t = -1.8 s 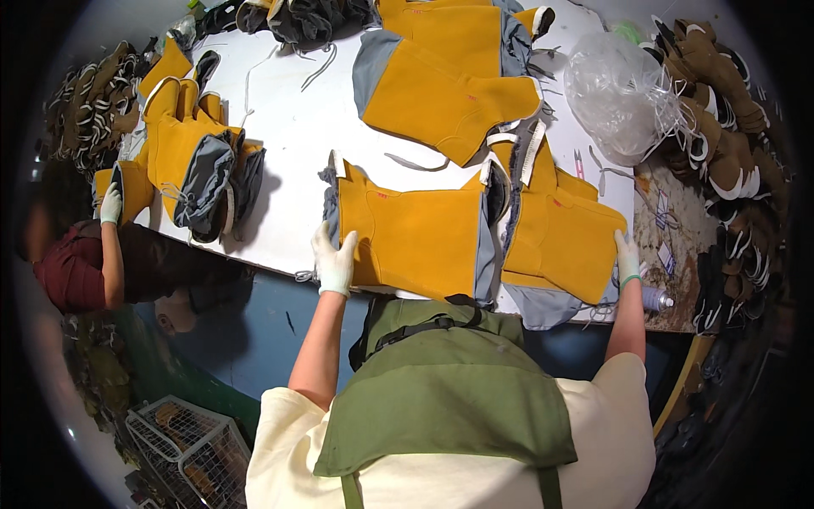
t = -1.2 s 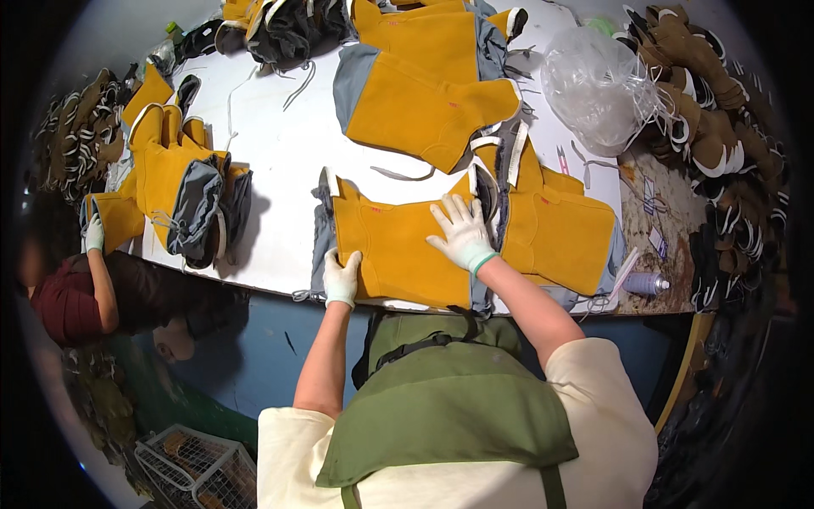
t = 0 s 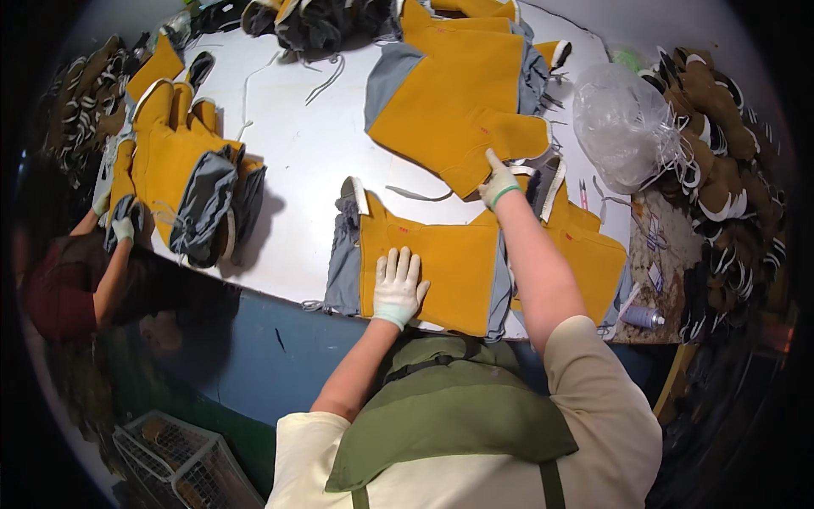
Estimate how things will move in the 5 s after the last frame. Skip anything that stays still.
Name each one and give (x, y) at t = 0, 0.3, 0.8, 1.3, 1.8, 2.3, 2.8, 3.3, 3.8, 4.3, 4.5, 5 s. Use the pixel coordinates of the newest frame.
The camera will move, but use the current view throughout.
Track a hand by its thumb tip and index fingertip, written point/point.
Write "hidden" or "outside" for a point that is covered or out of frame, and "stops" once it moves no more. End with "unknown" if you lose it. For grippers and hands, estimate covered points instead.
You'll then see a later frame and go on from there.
yellow boot upper with grey cuff: (445, 125) (442, 116) (442, 122) (439, 205) (452, 195) (438, 229) (404, 251) (402, 266) (386, 302) (389, 285) (390, 284) (402, 275)
left hand: (425, 285)/(414, 257) (425, 282)/(413, 255) (303, 180)/(265, 167) (268, 168)/(277, 154) (341, 267)/(344, 237) (285, 276)/(272, 213) (226, 260)/(221, 239) (225, 309)/(219, 224) (421, 147)/(424, 133) (390, 129)/(406, 131) (378, 126)/(398, 131) (385, 134)/(361, 118)
right hand: (486, 150)/(479, 157) (487, 140)/(484, 143) (520, 141)/(518, 124) (550, 163)/(540, 149) (555, 160)/(533, 149) (544, 161)/(524, 143) (507, 184)/(500, 168) (501, 209)/(498, 187) (446, 235)/(445, 226) (453, 238)/(453, 197) (456, 269)/(454, 203) (468, 257)/(459, 197)

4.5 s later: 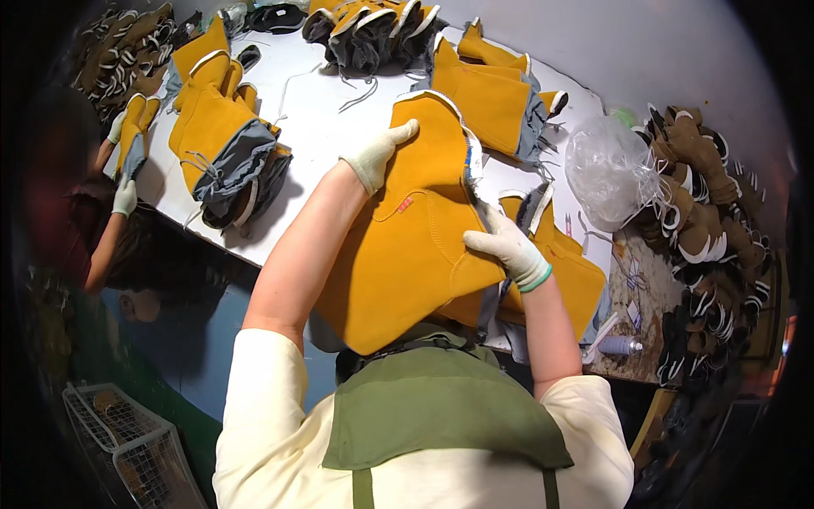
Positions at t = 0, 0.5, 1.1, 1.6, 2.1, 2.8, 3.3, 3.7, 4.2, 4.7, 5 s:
yellow boot upper with grey cuff: (401, 248) (414, 238) (451, 188) (402, 195) (409, 223) (390, 234) (400, 222) (419, 214) (411, 204) (482, 173) (454, 247)
left hand: (420, 118)/(430, 129) (427, 119)/(405, 112) (413, 140)/(411, 98) (337, 126)/(361, 120) (402, 197)/(426, 113) (397, 153)/(384, 136) (369, 172)/(344, 121) (369, 149)/(379, 141) (372, 101)/(400, 102) (419, 50)/(435, 58) (343, 169)/(384, 183)
right hand: (462, 236)/(464, 195) (473, 227)/(469, 186) (462, 146)/(464, 124) (481, 139)/(457, 126) (443, 148)/(426, 147) (440, 155)/(414, 159) (455, 152)/(429, 155) (512, 141)/(454, 136) (500, 184)/(468, 184) (552, 175)/(532, 165) (530, 234)/(537, 221)

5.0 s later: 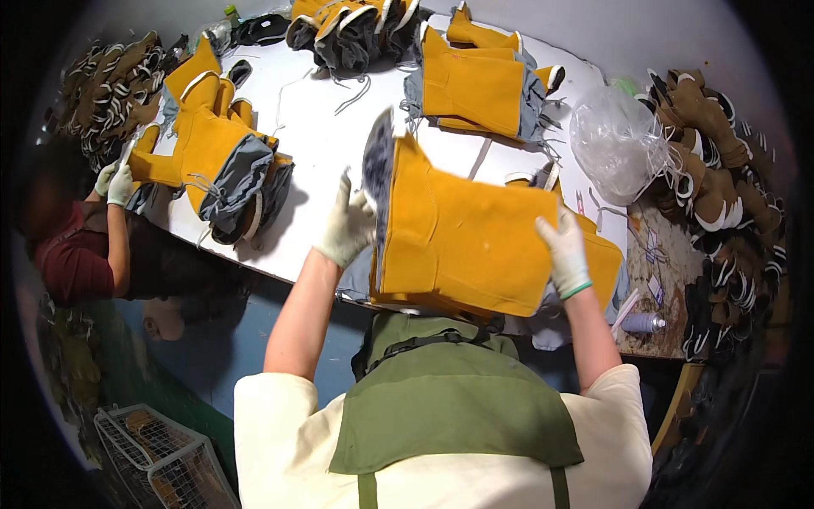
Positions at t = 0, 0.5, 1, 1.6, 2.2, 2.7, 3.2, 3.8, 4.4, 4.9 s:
yellow boot upper with grey cuff: (460, 239) (446, 265) (423, 269) (301, 236) (423, 197) (482, 177) (442, 260) (437, 263) (442, 264) (430, 264)
left hand: (338, 174)/(384, 183) (394, 230)/(363, 212) (357, 263)/(336, 246) (246, 143)/(242, 132) (390, 87)/(348, 35) (440, 211)/(445, 189) (374, 220)/(378, 222) (365, 235)/(373, 236) (371, 222)/(375, 229) (334, 220)/(338, 224)
right hand: (537, 218)/(544, 204) (506, 248)/(510, 242) (493, 265)/(507, 251) (443, 261)/(447, 244) (466, 219)/(448, 192) (564, 165)/(516, 175) (479, 243)/(486, 225) (472, 250)/(477, 225) (477, 230)/(485, 212) (452, 250)/(464, 222)

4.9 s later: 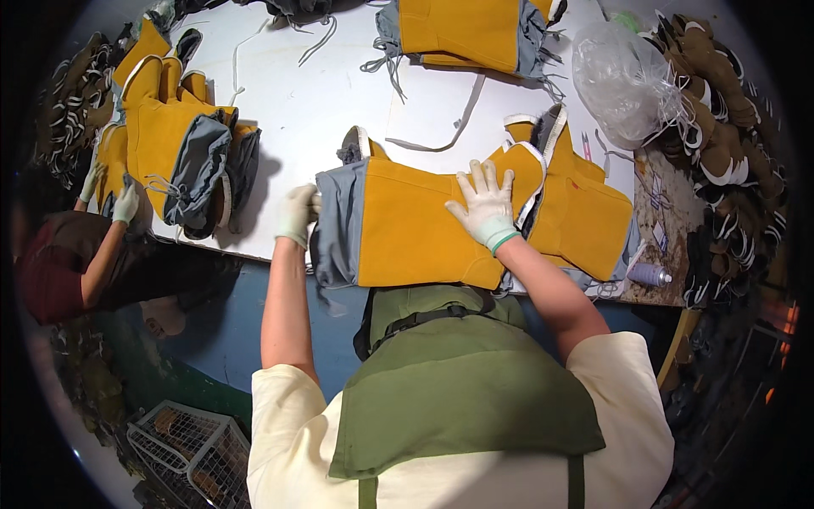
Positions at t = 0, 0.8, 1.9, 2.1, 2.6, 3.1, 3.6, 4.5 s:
yellow boot upper with grey cuff: (581, 216) (576, 218) (665, 210) (600, 199) (469, 194) (449, 185) (438, 233) (449, 228)
yellow boot upper with grey cuff: (426, 223) (520, 164) stops
left hand: (313, 186)/(319, 188) (438, 232)/(425, 195) (560, 183)/(554, 149) (517, 176)/(519, 150) (359, 150)/(370, 127) (342, 152)/(354, 141) (368, 226)/(371, 216) (451, 222)/(439, 178)
right hand: (450, 205)/(461, 172) (582, 251)/(596, 250) (732, 224)/(721, 203) (686, 189)/(672, 165) (604, 142)/(579, 124) (572, 136)/(557, 136) (520, 196)/(522, 194) (535, 237)/(531, 218)

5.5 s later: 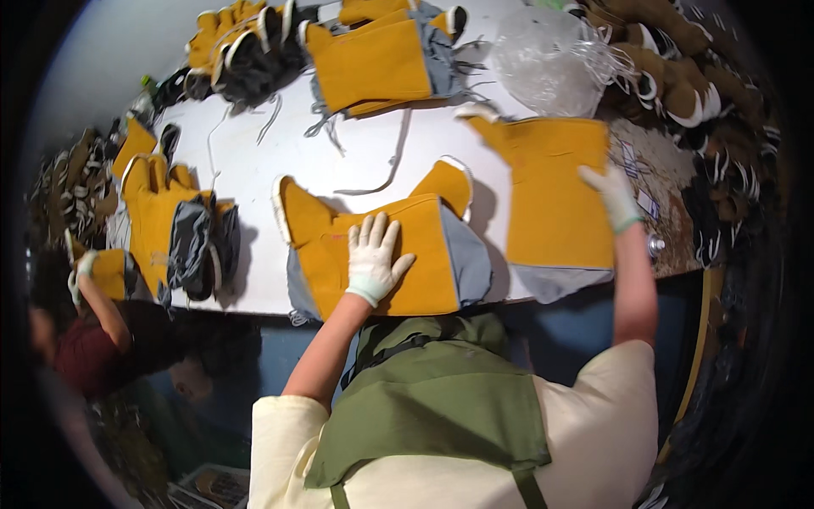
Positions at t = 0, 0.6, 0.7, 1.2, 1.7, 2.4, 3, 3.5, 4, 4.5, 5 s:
yellow boot upper with grey cuff: (556, 193) (556, 188) (546, 194) (523, 193) (523, 194) (524, 186) (379, 252) (378, 256) (380, 263) (389, 270) (402, 271)
left hand: (410, 256)/(392, 222) (391, 263)/(386, 243) (380, 266)/(374, 246) (382, 272)/(374, 250) (383, 272)/(375, 251) (412, 233)/(426, 207) (308, 232)/(310, 219) (304, 233)/(310, 224) (298, 244)/(294, 231) (355, 226)/(343, 200) (371, 234)/(351, 207)
right hand: (581, 169)/(577, 161) (591, 153)/(580, 155) (577, 166)/(565, 168) (539, 161)/(534, 165) (543, 160)/(537, 163) (620, 203)/(592, 181) (464, 344)/(449, 335) (461, 298)/(449, 283) (384, 235)/(390, 195) (389, 239)/(392, 197) (374, 185)/(380, 175)

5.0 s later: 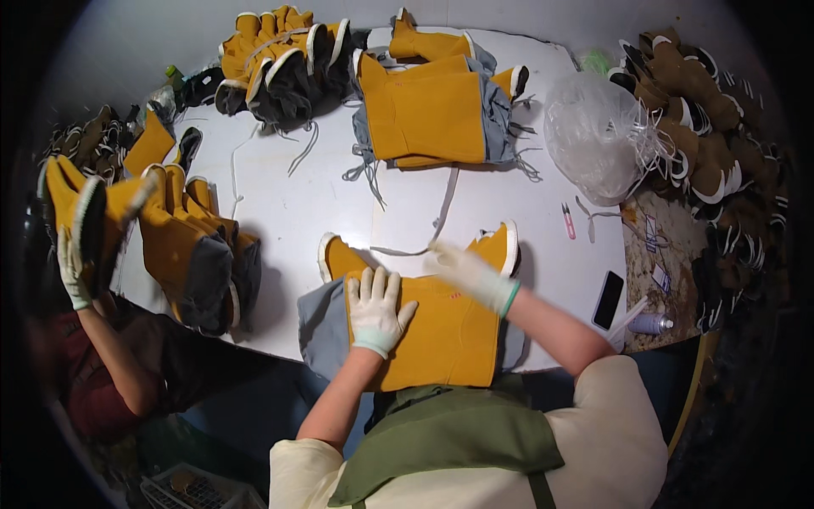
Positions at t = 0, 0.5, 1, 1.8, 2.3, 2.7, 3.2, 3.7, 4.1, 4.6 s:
yellow boot upper with grey cuff: (426, 115) (428, 115) (437, 101) (473, 242) (442, 231) (426, 257) (388, 274) (418, 277) (498, 293) (586, 329)
left hand: (411, 304)/(393, 274) (413, 304)/(394, 279) (414, 298)/(392, 273) (351, 243)/(374, 216) (368, 230)/(374, 209) (315, 245)/(337, 232) (276, 264)/(295, 250) (315, 269)/(332, 260) (464, 311)/(484, 290) (560, 306)/(549, 232)
right hand: (427, 264)/(428, 245) (471, 136)/(463, 151) (504, 104)/(498, 98) (598, 307)/(568, 256) (611, 244)/(593, 245) (569, 216)/(535, 194) (568, 226)/(541, 205) (589, 209)/(605, 182) (560, 270)/(550, 184) (649, 277)/(635, 265)

